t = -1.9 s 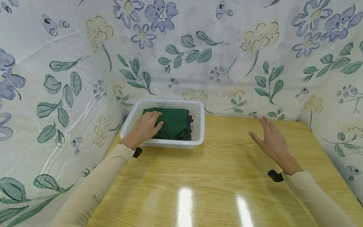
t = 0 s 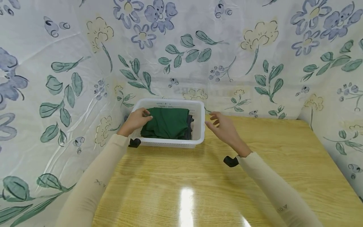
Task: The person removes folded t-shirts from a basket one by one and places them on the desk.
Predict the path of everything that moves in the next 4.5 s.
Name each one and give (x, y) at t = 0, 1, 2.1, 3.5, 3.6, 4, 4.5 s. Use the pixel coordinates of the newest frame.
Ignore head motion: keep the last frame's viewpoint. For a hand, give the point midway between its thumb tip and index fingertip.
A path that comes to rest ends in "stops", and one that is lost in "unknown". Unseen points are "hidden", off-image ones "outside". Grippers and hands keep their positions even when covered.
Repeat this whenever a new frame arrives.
right hand: (198, 118) (173, 120) (169, 119) stops

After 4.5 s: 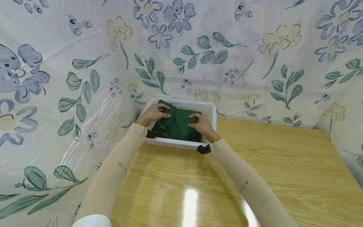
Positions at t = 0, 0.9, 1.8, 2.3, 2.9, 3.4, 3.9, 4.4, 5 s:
folded green t-shirt: (177, 121) (178, 121) (186, 114) (198, 113) (212, 115) (224, 116) (238, 119) (247, 124) (247, 131)
left hand: (161, 112) (159, 113) (166, 108) (177, 107) (189, 108) (201, 109) (214, 112) (223, 117) (225, 124)
right hand: (179, 121) (180, 118) (193, 113) (205, 112) (217, 114) (231, 115) (243, 117) (250, 123) (248, 129)

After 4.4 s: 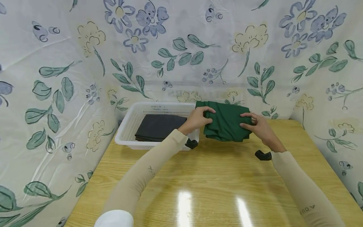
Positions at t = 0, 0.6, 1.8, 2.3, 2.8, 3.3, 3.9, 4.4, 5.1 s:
folded green t-shirt: (226, 121) (228, 127) (227, 136) stops
left hand: (204, 116) (207, 123) (205, 135) (204, 129) (206, 119) (190, 116) (177, 116) (163, 115) (148, 115)
right hand: (230, 120) (229, 126) (228, 131) (232, 129) (227, 122) (219, 118) (208, 117) (197, 117) (176, 120)

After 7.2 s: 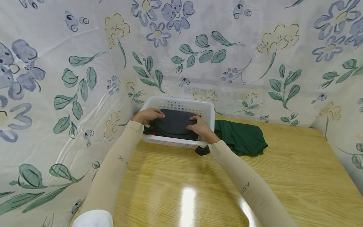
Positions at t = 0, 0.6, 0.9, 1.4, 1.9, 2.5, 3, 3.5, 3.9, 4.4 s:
folded dark gray t-shirt: (176, 124) (176, 123) (175, 122) (175, 121) (177, 118) (182, 116) (187, 115) (193, 114) (202, 113) (214, 112)
left hand: (155, 116) (155, 117) (154, 115) (154, 114) (155, 112) (159, 110) (162, 110) (169, 109) (176, 108) (187, 108)
right hand: (179, 123) (178, 120) (178, 117) (178, 116) (180, 114) (188, 110) (191, 109) (199, 110) (208, 109) (221, 110)

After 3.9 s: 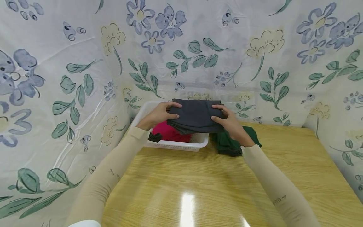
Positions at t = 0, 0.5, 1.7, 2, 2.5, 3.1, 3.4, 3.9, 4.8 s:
folded dark gray t-shirt: (196, 115) (208, 114) (242, 118) (250, 121) (264, 126) (278, 134) (282, 137) (283, 142) (283, 145)
left hand: (172, 112) (182, 110) (215, 114) (224, 117) (236, 121) (252, 129) (255, 131) (255, 136) (254, 140)
right hand: (202, 112) (214, 112) (249, 117) (256, 120) (269, 124) (284, 131) (287, 134) (287, 137) (289, 141)

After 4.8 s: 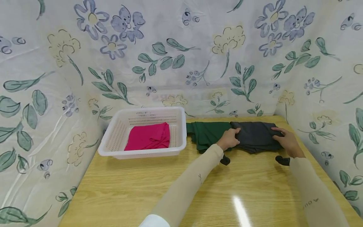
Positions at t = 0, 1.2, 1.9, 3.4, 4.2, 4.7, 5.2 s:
left hand: (230, 135) (226, 128) (211, 126) (149, 120) (129, 120) (127, 121) (124, 126)
right hand: (262, 131) (250, 120) (227, 117) (171, 121) (154, 125) (149, 128) (149, 130)

